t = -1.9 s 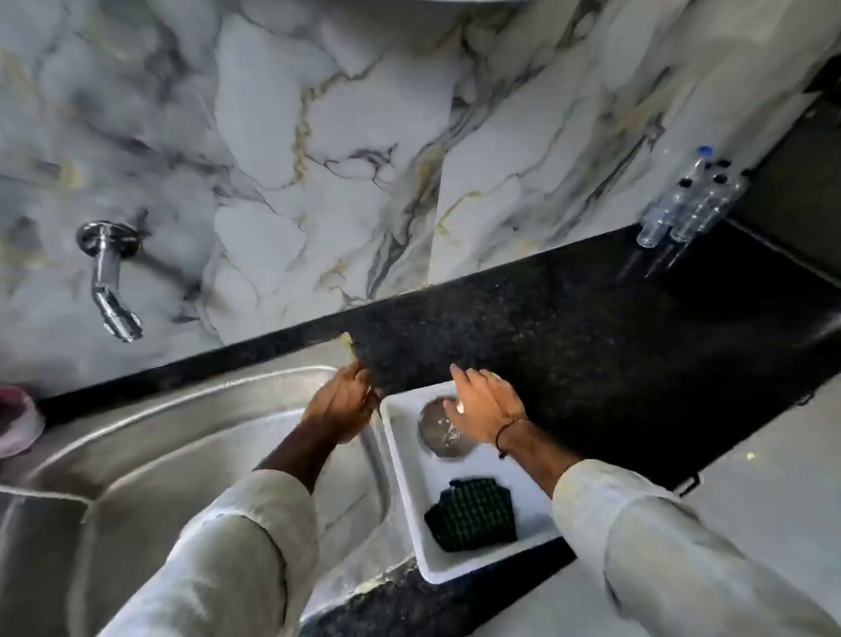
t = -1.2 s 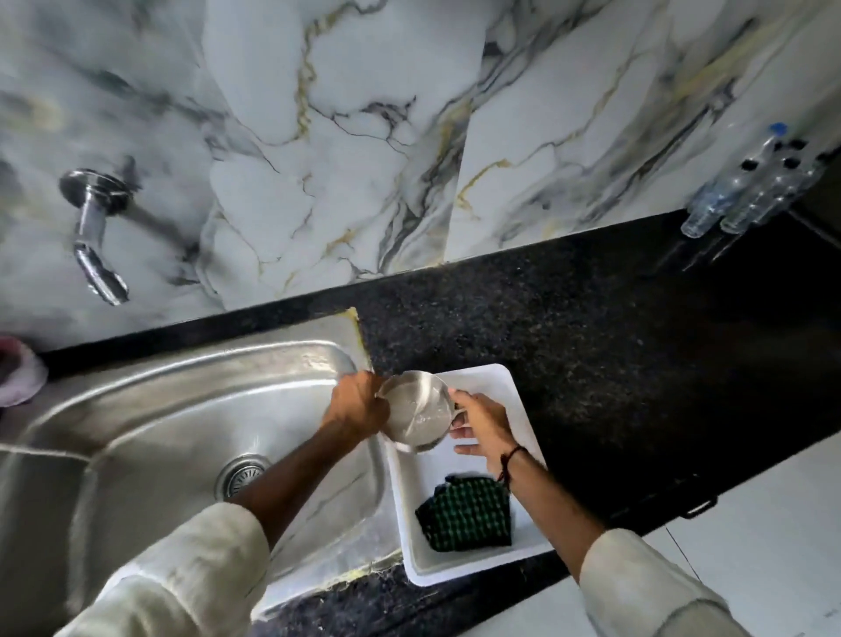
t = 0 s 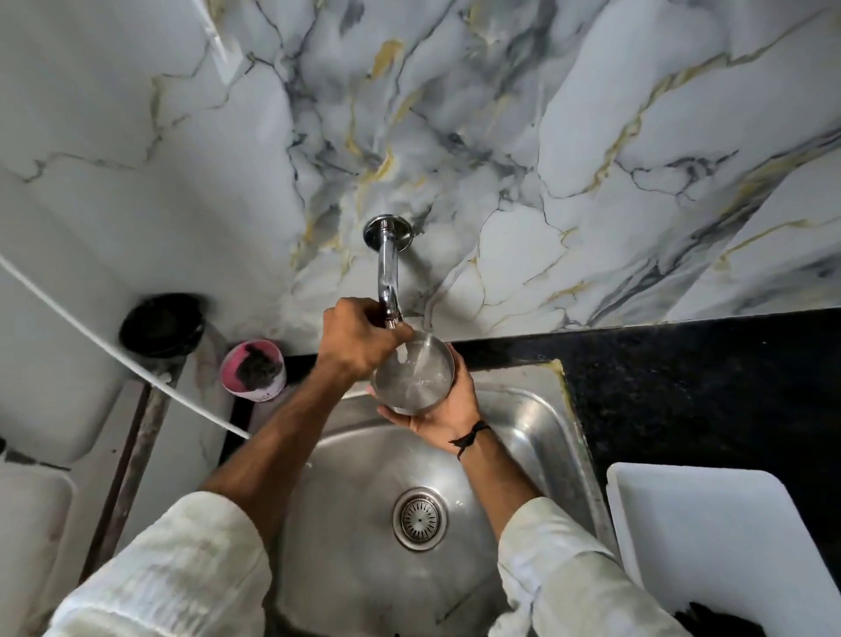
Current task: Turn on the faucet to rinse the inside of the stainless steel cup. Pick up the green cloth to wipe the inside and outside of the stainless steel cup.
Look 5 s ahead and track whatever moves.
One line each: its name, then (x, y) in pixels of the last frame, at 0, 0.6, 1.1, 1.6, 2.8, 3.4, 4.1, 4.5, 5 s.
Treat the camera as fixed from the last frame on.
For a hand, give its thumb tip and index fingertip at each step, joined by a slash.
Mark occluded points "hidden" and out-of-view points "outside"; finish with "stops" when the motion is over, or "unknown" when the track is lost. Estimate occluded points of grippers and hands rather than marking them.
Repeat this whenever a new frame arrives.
stainless steel cup: (413, 373) (424, 380) (414, 396) (411, 412) (445, 440) (476, 508) (532, 555) (541, 549) (487, 496)
green checkered cloth: (719, 623) (719, 623) (719, 623) (719, 623) (719, 623) outside outside (664, 534) (497, 474)
left hand: (411, 329)/(393, 337) (402, 321)/(398, 324) (402, 322)/(395, 325) (405, 322)/(400, 330) (437, 409)/(433, 407) (508, 517)/(469, 467) (511, 519)/(534, 516) (506, 483)/(548, 506) (469, 456)/(516, 474)
right hand: (435, 341)/(387, 359) (447, 355)/(405, 374) (431, 359)/(397, 384) (394, 380)/(408, 372) (465, 380)/(431, 405) (534, 469)/(529, 459) outside (664, 530)/(675, 522) (459, 536)/(485, 492)

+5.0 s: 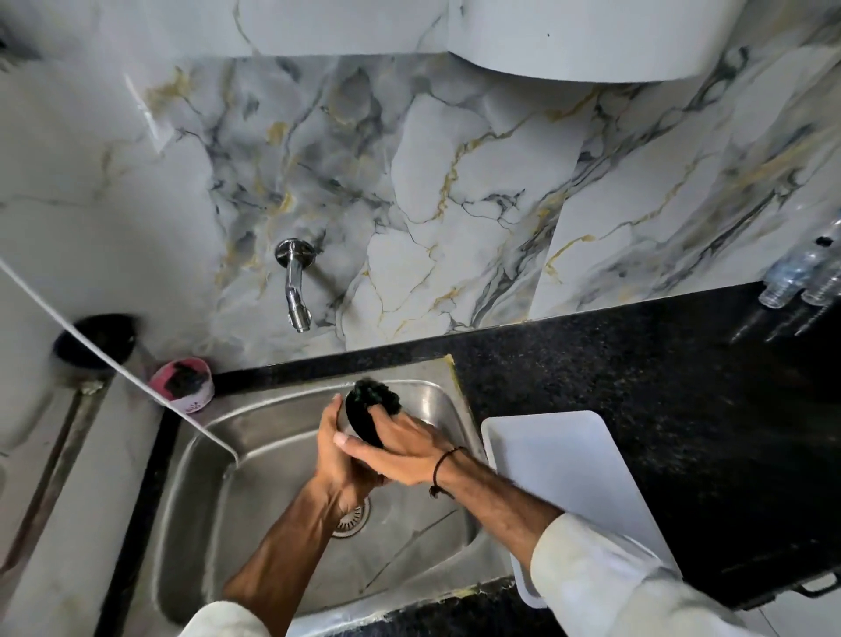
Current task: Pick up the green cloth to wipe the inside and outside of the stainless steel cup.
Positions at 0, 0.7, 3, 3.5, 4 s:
stainless steel cup: (363, 415) (355, 429) (348, 411) (355, 414) (338, 406)
green checkered cloth: (373, 405) (365, 433) hidden hidden (392, 392)
left hand: (352, 393)/(392, 409) (334, 389)/(378, 408) (319, 384)/(361, 391) (327, 375)/(371, 384) (310, 371)/(360, 384)
right hand: (338, 433)/(370, 425) (359, 369)/(349, 407) unknown

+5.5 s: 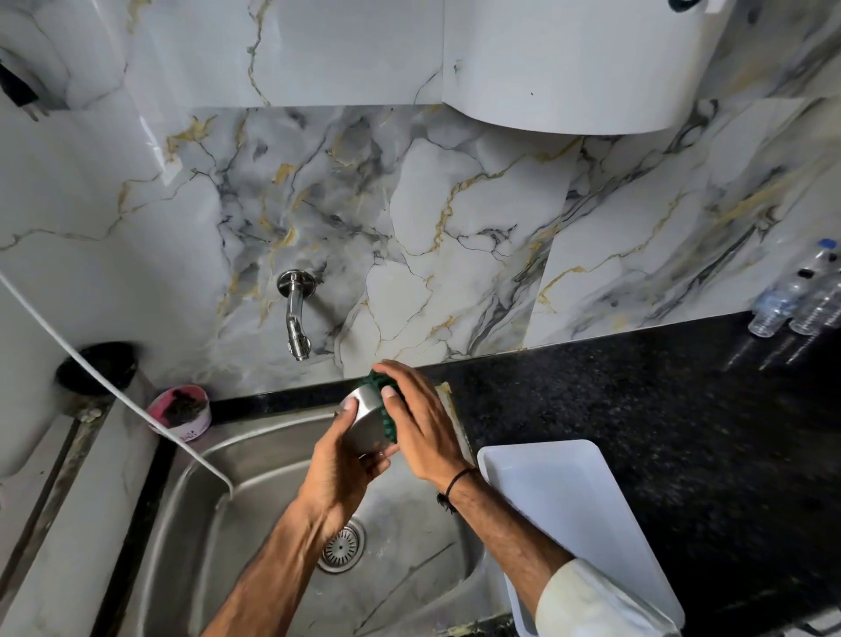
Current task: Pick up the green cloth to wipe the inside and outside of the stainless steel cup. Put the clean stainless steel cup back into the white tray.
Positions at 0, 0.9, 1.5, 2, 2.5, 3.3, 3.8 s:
stainless steel cup: (367, 419) (395, 429) (381, 469) (353, 425) (358, 432) (381, 444) (529, 480)
green checkered cloth: (385, 402) (417, 443) (366, 426) (372, 421) (352, 406) (420, 445) (580, 509)
left hand: (362, 401)/(384, 403) (380, 420)/(390, 431) (352, 427)/(383, 418) (331, 416)/(354, 406) (338, 423)/(363, 406) (373, 455)/(366, 436) (499, 480)/(495, 472)
right hand: (390, 388)/(377, 367) (419, 412)/(395, 422) (376, 439)/(361, 422) (391, 455)/(380, 412) (341, 434)/(360, 394) (400, 452)/(399, 438) (573, 490)/(571, 490)

